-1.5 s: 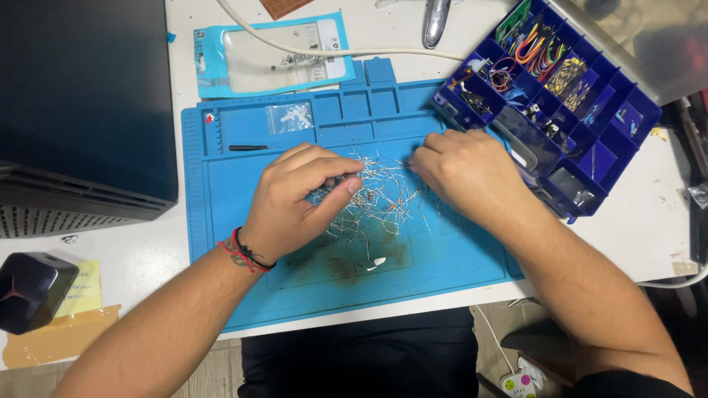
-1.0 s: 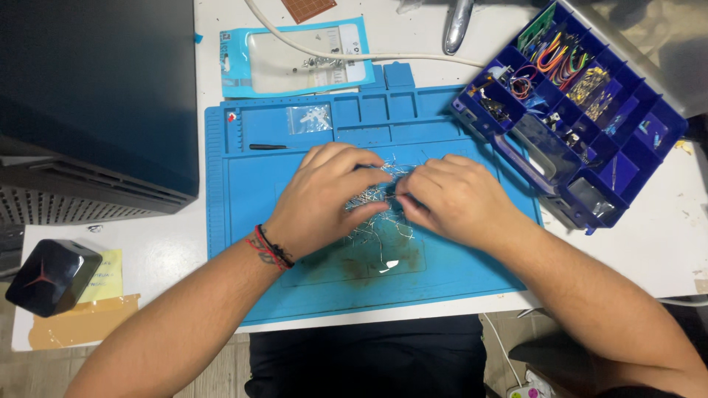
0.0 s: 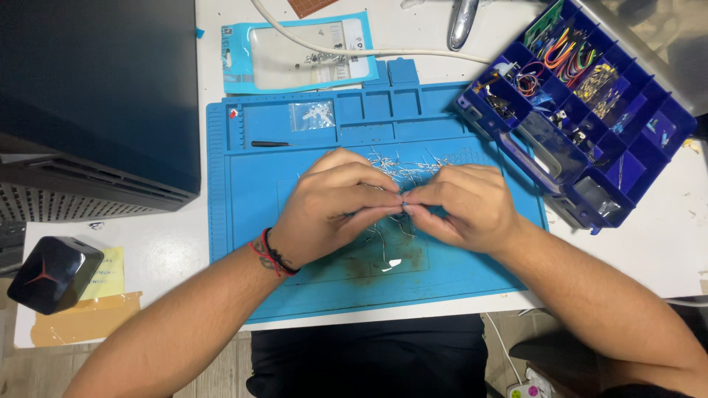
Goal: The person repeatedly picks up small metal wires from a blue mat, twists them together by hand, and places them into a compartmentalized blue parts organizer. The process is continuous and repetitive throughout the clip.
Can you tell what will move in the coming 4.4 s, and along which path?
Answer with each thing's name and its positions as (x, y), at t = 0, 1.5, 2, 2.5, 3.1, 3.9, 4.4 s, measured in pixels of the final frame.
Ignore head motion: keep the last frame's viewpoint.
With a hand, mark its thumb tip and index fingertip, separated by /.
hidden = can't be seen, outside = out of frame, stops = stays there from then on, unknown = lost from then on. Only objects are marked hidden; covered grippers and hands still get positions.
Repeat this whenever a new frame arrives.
thin metal wire: (403, 203) (637, 107) hidden hidden hidden hidden hidden
left hand: (396, 205)/(400, 203) (381, 181)/(383, 163) (347, 176)/(373, 168) (351, 191)/(342, 189) (372, 181)/(378, 181) (375, 190)/(372, 191) (375, 190)/(373, 193)
right hand: (407, 202)/(404, 200) (661, 99)/(656, 90) (537, 110)/(539, 102) (373, 203)/(380, 188) (386, 175)/(385, 168) (381, 184)/(382, 180) (383, 185)/(383, 185)

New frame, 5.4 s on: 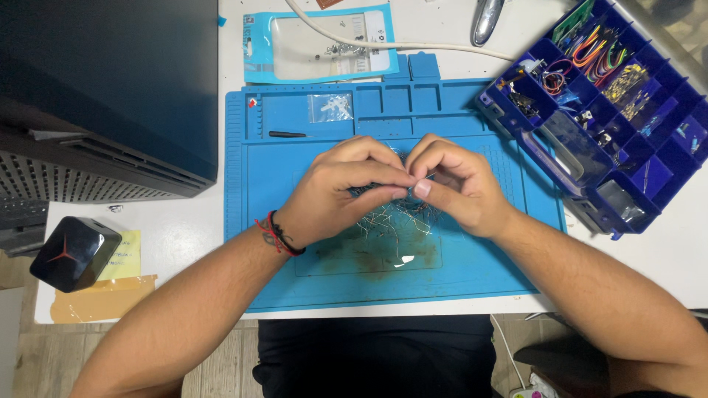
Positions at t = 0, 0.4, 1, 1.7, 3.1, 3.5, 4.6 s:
left hand: (405, 189)/(414, 181) (403, 188)/(405, 186) (396, 185)/(403, 186) (401, 191)/(404, 185) (399, 193)/(396, 197) (397, 184)/(394, 188) (395, 187)/(395, 190)
right hand: (414, 187)/(415, 184) (405, 183)/(409, 167) (404, 186)/(407, 184) (410, 185)/(409, 184) (408, 192)/(413, 190) (416, 189)/(424, 186) (411, 195)/(416, 195)

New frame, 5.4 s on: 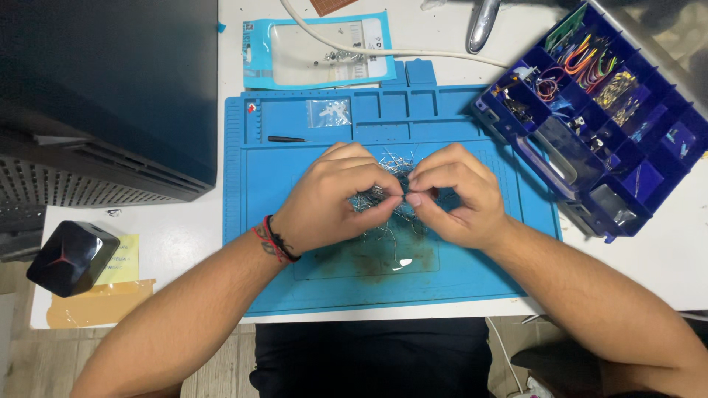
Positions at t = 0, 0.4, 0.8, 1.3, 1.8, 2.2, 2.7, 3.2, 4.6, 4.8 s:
thin metal wire: (404, 196) (400, 174) (399, 174) (398, 173) (397, 177) (401, 177) (404, 186) (676, 80) hidden hidden
left hand: (395, 195)/(398, 197) (393, 185)/(395, 173) (396, 186)/(397, 173) (396, 186)/(401, 169) (397, 189)/(400, 177) (398, 188)/(400, 178) (395, 186)/(394, 172) (381, 166)/(386, 167) (366, 147)/(359, 161) (354, 145)/(343, 159)
right hand: (408, 191)/(410, 187) (392, 201)/(406, 143) (391, 202)/(404, 141) (391, 202)/(403, 143) (391, 205)/(401, 150) (393, 204)/(409, 145) (409, 186)/(414, 186) outside (636, 76)/outside (516, 129)/(579, 63)

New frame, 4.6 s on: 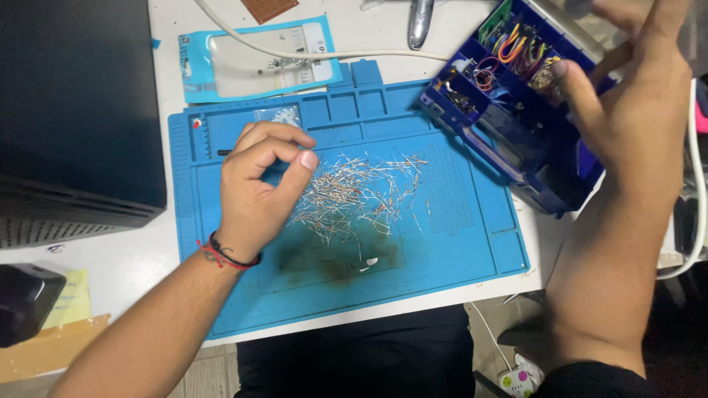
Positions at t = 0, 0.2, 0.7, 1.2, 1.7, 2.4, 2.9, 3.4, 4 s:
left hand: (312, 153)/(307, 168) (299, 153)/(289, 168) (289, 132)/(247, 180) (291, 129)/(262, 172) (337, 201)/(335, 189) (345, 208)/(339, 196) (338, 203)/(336, 194) (343, 200)/(343, 200) (344, 189)/(343, 188)
right hand: (560, 61)/outside (458, 121)/(501, 54) (378, 169)/(429, 191) (358, 190)/(349, 184) (363, 189)/(361, 187) (371, 196)/(377, 196) (370, 189)/(369, 185) (569, 80)/(567, 67) (614, 72)/(630, 67)

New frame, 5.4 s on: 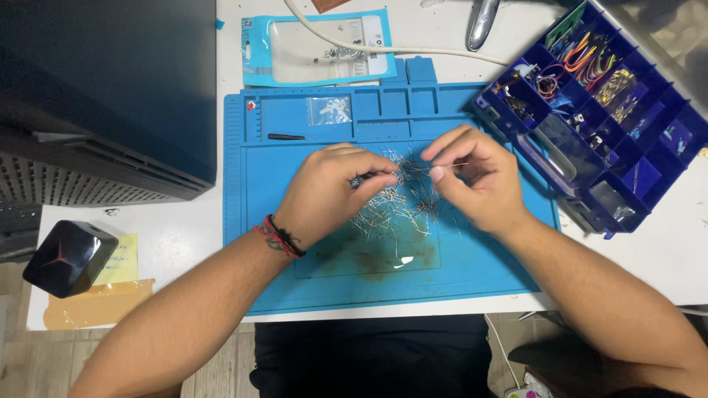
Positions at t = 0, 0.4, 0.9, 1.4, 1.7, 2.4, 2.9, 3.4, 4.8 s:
thin metal wire: (444, 167) (426, 170) (404, 179) (408, 171) (411, 190) (414, 197) stops
left hand: (391, 175)/(400, 169) (390, 181)/(398, 170) (392, 185)/(399, 171) (401, 188)/(407, 172) (408, 199)/(412, 183) (408, 202)/(412, 196) (408, 203)/(411, 198) (409, 200)/(413, 197) (409, 202)/(416, 193)
right hand: (430, 168)/(436, 165) (417, 178)/(421, 165) (416, 179)/(430, 122) (424, 171)/(416, 169) (410, 191)/(415, 184) (416, 192)/(421, 192) stops

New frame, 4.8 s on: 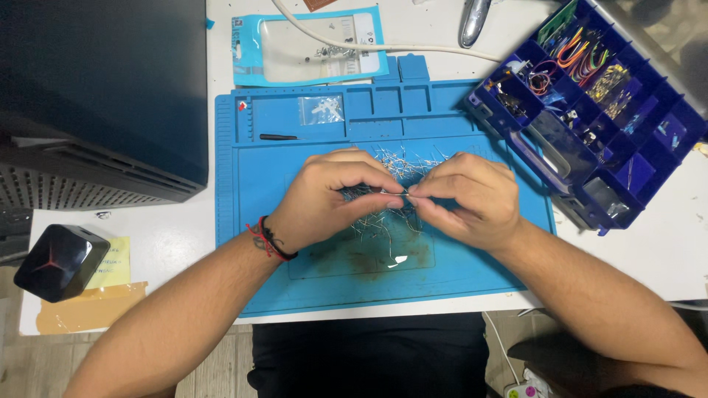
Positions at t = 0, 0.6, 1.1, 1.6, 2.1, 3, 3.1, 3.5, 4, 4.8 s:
thin metal wire: (405, 195) (398, 148) (380, 139) (390, 159) hidden hidden hidden hidden hidden hidden
left hand: (400, 201)/(407, 192) (379, 156)/(381, 150) (371, 148)/(375, 146) (384, 164)/(389, 168) (373, 155)/(376, 162) (366, 149)/(372, 168) (368, 152)/(374, 172) (361, 154)/(369, 179) (331, 138)/(364, 115) (382, 228)/(384, 155)
right hand: (411, 191)/(415, 193) (427, 158)/(418, 140) (407, 193)/(396, 143) (402, 203)/(393, 153) (573, 83)/(578, 47) (671, 68)/(635, 87) (675, 60)/(644, 77) outside/(701, 73) (444, 153)/(447, 121) (416, 192)/(412, 117)

